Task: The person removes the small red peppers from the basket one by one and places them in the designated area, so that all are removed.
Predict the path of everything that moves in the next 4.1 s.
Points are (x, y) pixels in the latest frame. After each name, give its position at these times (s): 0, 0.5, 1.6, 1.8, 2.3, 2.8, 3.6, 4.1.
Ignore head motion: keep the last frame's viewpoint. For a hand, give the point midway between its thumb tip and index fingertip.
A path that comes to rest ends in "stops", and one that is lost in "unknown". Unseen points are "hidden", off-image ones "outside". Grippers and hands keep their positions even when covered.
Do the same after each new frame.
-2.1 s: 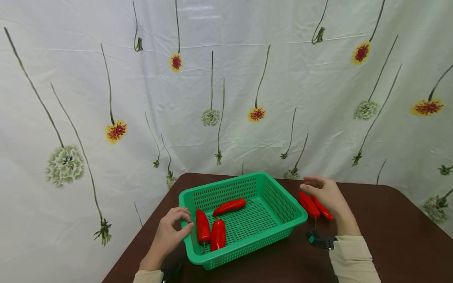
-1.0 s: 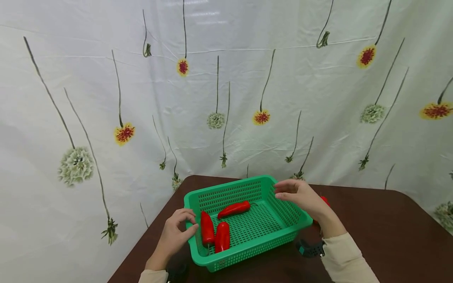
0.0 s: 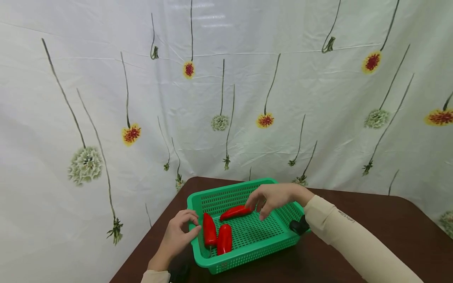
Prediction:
right hand: (243, 213) (233, 208) (216, 220) (215, 223) (214, 225) (216, 230) (219, 235) (222, 236)

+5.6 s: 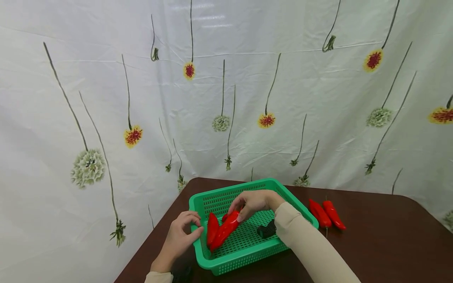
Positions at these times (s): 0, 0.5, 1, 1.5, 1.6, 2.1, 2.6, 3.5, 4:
red pepper: (226, 230) (223, 219) (227, 209) (232, 198) (235, 197) (253, 192) (268, 188) (298, 181) (311, 183)
right hand: (224, 218) (225, 210) (231, 201) (238, 193) (240, 192) (257, 192) (272, 190) (297, 185) (310, 187)

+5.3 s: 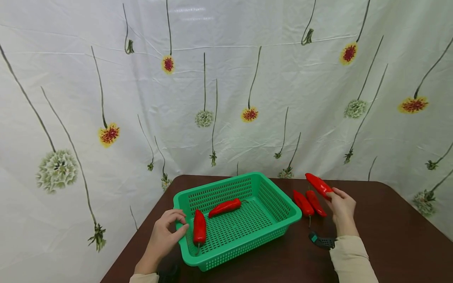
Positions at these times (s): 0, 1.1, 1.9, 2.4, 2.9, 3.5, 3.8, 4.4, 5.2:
red pepper: (320, 186) (328, 199) (327, 202) (327, 203) (328, 204) stops
right hand: (321, 190) (325, 202) (324, 206) (324, 207) (325, 206) (319, 191) (309, 184) (272, 174) (231, 184)

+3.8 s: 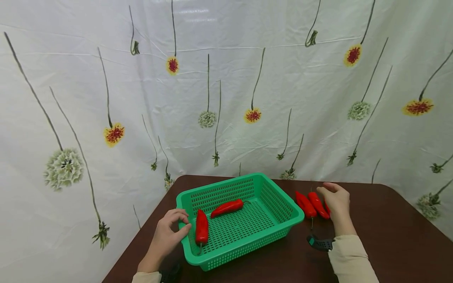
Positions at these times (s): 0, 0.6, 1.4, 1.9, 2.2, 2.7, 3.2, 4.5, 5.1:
right hand: (311, 185) (274, 175) (234, 184) (222, 192) (221, 196) (224, 197) (227, 201) (227, 213) (228, 207)

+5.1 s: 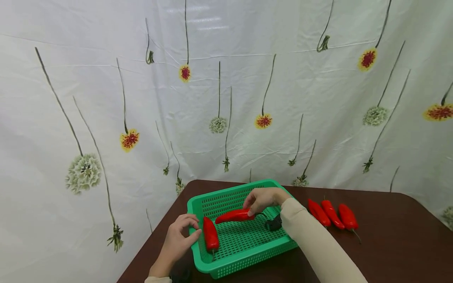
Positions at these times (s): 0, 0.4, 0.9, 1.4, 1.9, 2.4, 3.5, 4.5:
red pepper: (235, 215) (229, 205) (239, 189) (256, 183) (286, 175) (315, 179) (350, 189) (360, 205)
right hand: (237, 213) (233, 202) (241, 192) (257, 190) (285, 183) (311, 186) (343, 194) (353, 210)

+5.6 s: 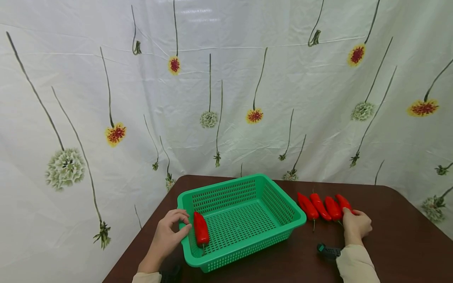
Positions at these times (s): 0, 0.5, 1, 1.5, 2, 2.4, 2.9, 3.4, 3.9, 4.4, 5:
right hand: (339, 209) (337, 209) (337, 210) (339, 208) (332, 203) (327, 195) (315, 187) (300, 185) (290, 182) (277, 187) (258, 192)

